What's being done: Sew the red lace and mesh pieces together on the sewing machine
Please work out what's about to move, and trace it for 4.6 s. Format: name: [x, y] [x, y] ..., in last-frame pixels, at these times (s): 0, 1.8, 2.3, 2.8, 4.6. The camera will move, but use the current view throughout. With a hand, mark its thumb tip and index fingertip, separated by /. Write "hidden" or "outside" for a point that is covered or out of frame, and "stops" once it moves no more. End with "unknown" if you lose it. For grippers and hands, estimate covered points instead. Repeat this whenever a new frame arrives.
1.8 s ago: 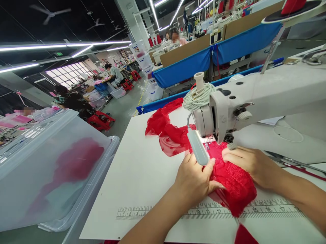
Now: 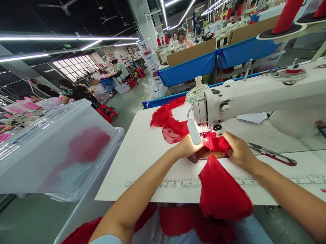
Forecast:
right hand: [223, 148]/[217, 143] [225, 135]/[219, 134] [225, 139]/[219, 135] [222, 144]/[216, 143] [217, 149]/[213, 154]

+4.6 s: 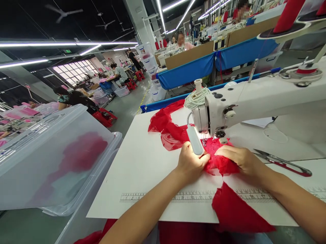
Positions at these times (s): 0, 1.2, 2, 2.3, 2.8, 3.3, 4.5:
red lace and mesh piece: [219, 159] [218, 160] [216, 159] [217, 159] [215, 158] [215, 150] [215, 153]
left hand: [204, 157]/[205, 163] [222, 187]/[210, 157] [222, 183]/[207, 153] [224, 186]/[207, 153] [222, 180]/[206, 151] [201, 156]/[208, 160] [206, 158]/[206, 165]
right hand: [220, 157]/[217, 163] [228, 159]/[223, 166] [228, 160]/[216, 161] [230, 161]/[216, 161] [228, 160]/[212, 155] [215, 157]/[214, 160] [218, 159]/[214, 159]

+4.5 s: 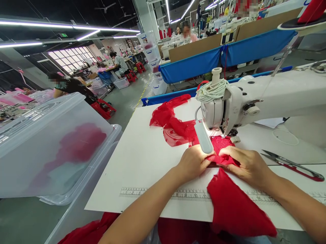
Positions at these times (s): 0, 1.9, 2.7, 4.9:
red lace and mesh piece: [222, 151] [224, 143] [228, 142] [227, 156]
left hand: [212, 156]/[211, 163] [201, 144]/[198, 148] [203, 143]/[198, 152] [235, 188]/[214, 155]
right hand: [224, 158]/[221, 158] [237, 143]/[227, 138] [247, 142]/[239, 142] [237, 157]/[231, 159]

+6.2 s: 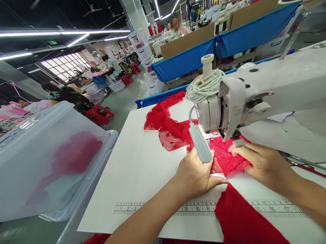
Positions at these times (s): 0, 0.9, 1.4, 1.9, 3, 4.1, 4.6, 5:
red lace and mesh piece: [228, 157] [226, 155] [226, 154] [221, 148] [225, 151] [221, 151] [221, 148] [220, 147]
left hand: [233, 188]/[212, 153] [234, 191]/[210, 157] [209, 165]/[209, 176] [206, 154]/[211, 158] [236, 188]/[218, 165] [239, 194]/[216, 156] [239, 194]/[214, 154] [242, 198]/[215, 155]
right hand: [249, 157]/[232, 157] [249, 156]/[231, 156] [236, 159]/[225, 151] [224, 148]/[225, 157] [246, 156]/[234, 160] [244, 151]/[234, 157] [241, 149]/[230, 152] [241, 149]/[231, 152]

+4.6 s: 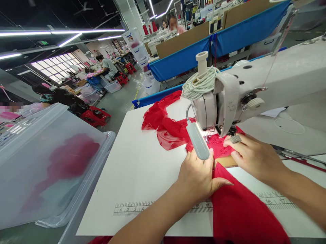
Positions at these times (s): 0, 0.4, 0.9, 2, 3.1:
red lace and mesh piece: [218, 145] [217, 144] [217, 143] [219, 137] [218, 138]
red triangular mesh piece: [242, 210] [242, 209] [241, 208] [235, 196] [236, 194]
left hand: [237, 189]/[211, 152] [240, 193]/[213, 152] [241, 195]/[213, 152] [242, 193]/[214, 152] [243, 188]/[215, 152]
right hand: [238, 146]/[228, 149] [238, 145]/[228, 149] [238, 145]/[229, 150] [228, 154]/[215, 153] [230, 153]/[218, 154]

